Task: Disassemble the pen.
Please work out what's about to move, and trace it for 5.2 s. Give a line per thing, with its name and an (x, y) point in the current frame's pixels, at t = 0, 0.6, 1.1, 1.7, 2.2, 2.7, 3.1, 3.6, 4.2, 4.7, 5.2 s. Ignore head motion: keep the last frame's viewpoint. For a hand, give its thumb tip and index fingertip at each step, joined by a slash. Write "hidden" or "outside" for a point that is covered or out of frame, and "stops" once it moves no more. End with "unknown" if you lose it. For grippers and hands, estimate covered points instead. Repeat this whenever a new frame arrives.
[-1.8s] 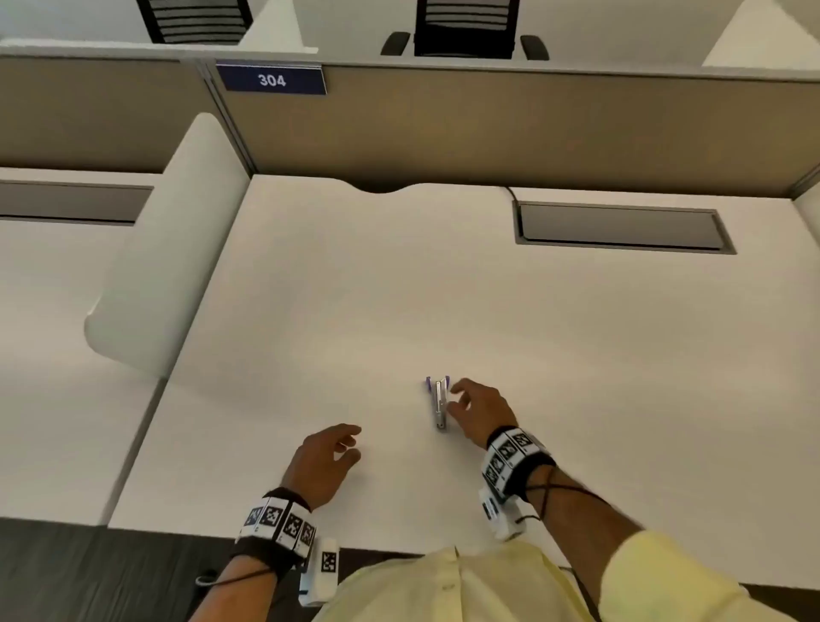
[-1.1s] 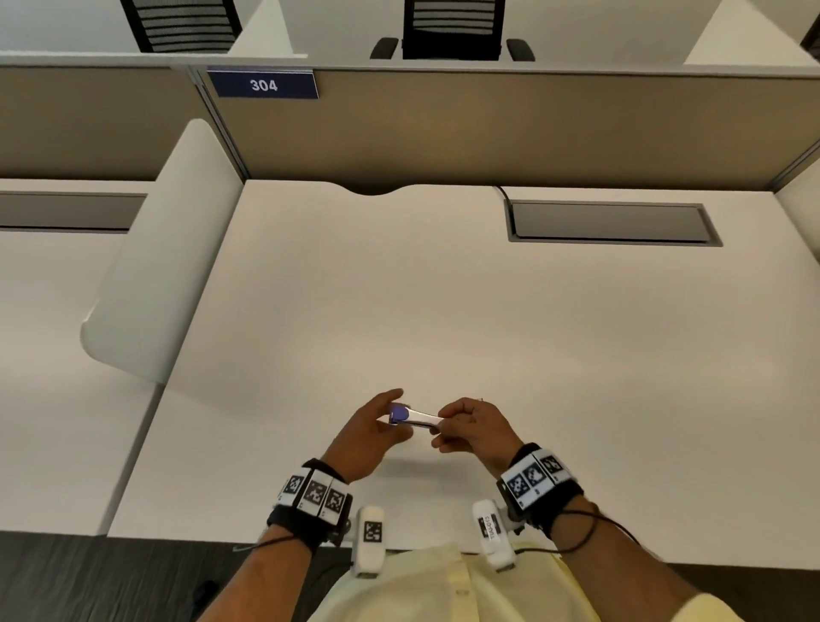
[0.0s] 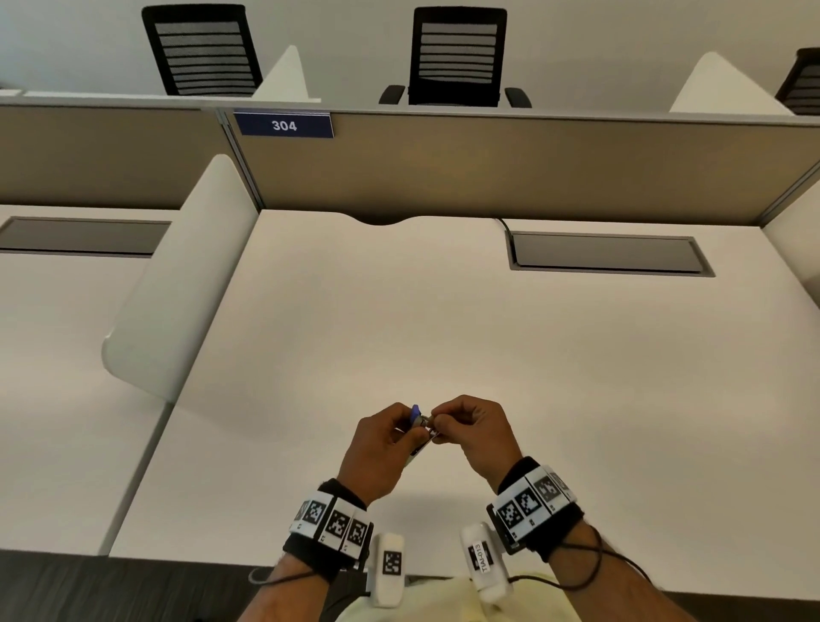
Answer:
small blue and silver stapler: (422, 428) (428, 412) (427, 405) (421, 397) (424, 409) (433, 416) stops
left hand: (424, 427)/(421, 432) (426, 428)/(429, 419) (422, 412)/(423, 414) (419, 403)/(420, 418) (429, 416)/(426, 404) (436, 426)/(444, 411) (422, 439)/(428, 389) (419, 429)/(418, 406) (424, 416)/(413, 369) (417, 412)/(421, 379) (422, 409)/(428, 375)
right hand: (436, 422)/(432, 418) (451, 412)/(446, 405) (447, 411)/(449, 403) (443, 397)/(442, 392) (440, 400)/(438, 388) (438, 401)/(426, 393) (426, 444)/(416, 398) (435, 426)/(424, 410) (428, 415)/(425, 419) (431, 411)/(428, 415) (423, 423)/(422, 414)

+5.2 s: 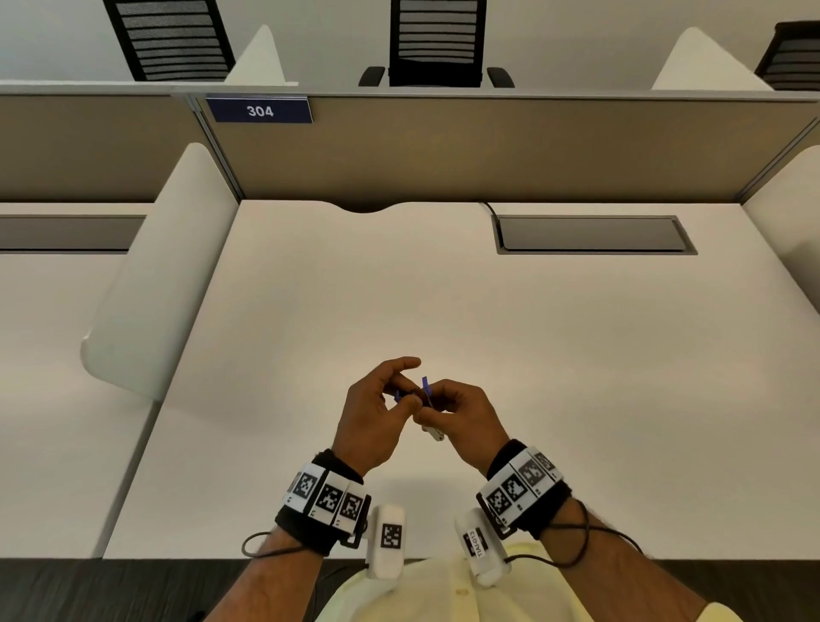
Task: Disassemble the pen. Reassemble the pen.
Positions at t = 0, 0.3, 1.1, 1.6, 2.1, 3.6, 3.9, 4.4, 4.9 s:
small blue and silver stapler: (424, 407) (431, 410) (434, 393) (465, 414) (436, 416) (395, 420) (390, 423) stops
left hand: (414, 398)/(419, 364) (422, 398)/(412, 358) (423, 384)/(420, 365) (422, 392)/(419, 373) (424, 401)/(427, 376) (390, 386)/(401, 387) (380, 391)/(394, 386) (372, 400)/(384, 395) (380, 397)/(392, 391)
right hand: (415, 411)/(415, 402) (418, 401)/(417, 405) (419, 388)/(415, 396) (457, 365)/(449, 371) (419, 381)/(420, 368) (440, 404)/(440, 408) (479, 420)/(472, 402) (469, 437)/(470, 435) (481, 431)/(480, 424)

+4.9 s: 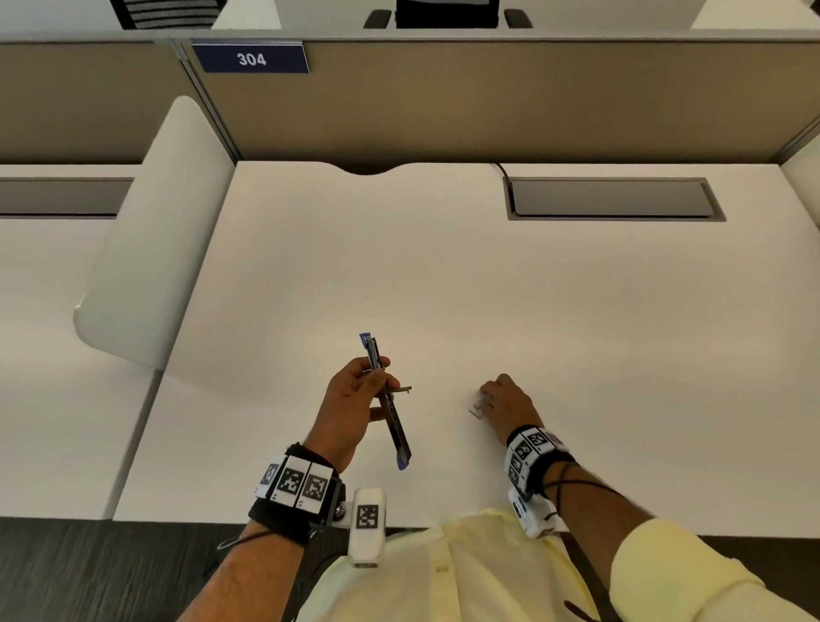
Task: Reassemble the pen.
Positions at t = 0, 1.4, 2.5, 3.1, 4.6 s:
small blue and silver stapler: (386, 400) (406, 394) (406, 396) (405, 397) (408, 404)
left hand: (379, 372)/(392, 366) (399, 360)/(416, 353) (397, 363)/(410, 355) (394, 362)/(410, 356) (400, 367)/(418, 365)
right hand: (485, 404)/(484, 398) (408, 365)/(408, 366) (406, 369)/(410, 373) (403, 363)/(401, 376) (412, 383)/(415, 376)

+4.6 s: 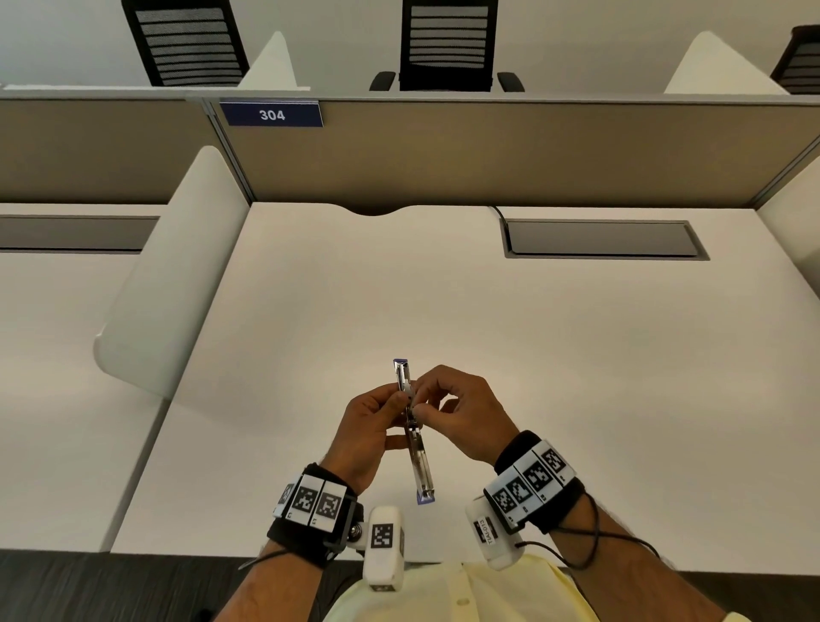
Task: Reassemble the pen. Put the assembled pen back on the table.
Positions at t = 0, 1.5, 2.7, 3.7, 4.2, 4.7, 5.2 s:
small blue and silver stapler: (413, 430) (413, 431) (420, 412) (435, 400) (431, 402) (450, 451) (458, 430)
left hand: (406, 393)/(423, 392) (404, 391)/(421, 389) (420, 420)/(423, 412) (416, 412)/(418, 382) (412, 402)/(418, 382) (392, 410)/(400, 396) (373, 420)/(381, 412)
right hand: (417, 408)/(420, 402) (419, 401)/(406, 377) (416, 399)/(421, 370) (419, 408)/(417, 384) (430, 416)/(429, 403) (456, 464)/(462, 460) (472, 436)/(469, 430)

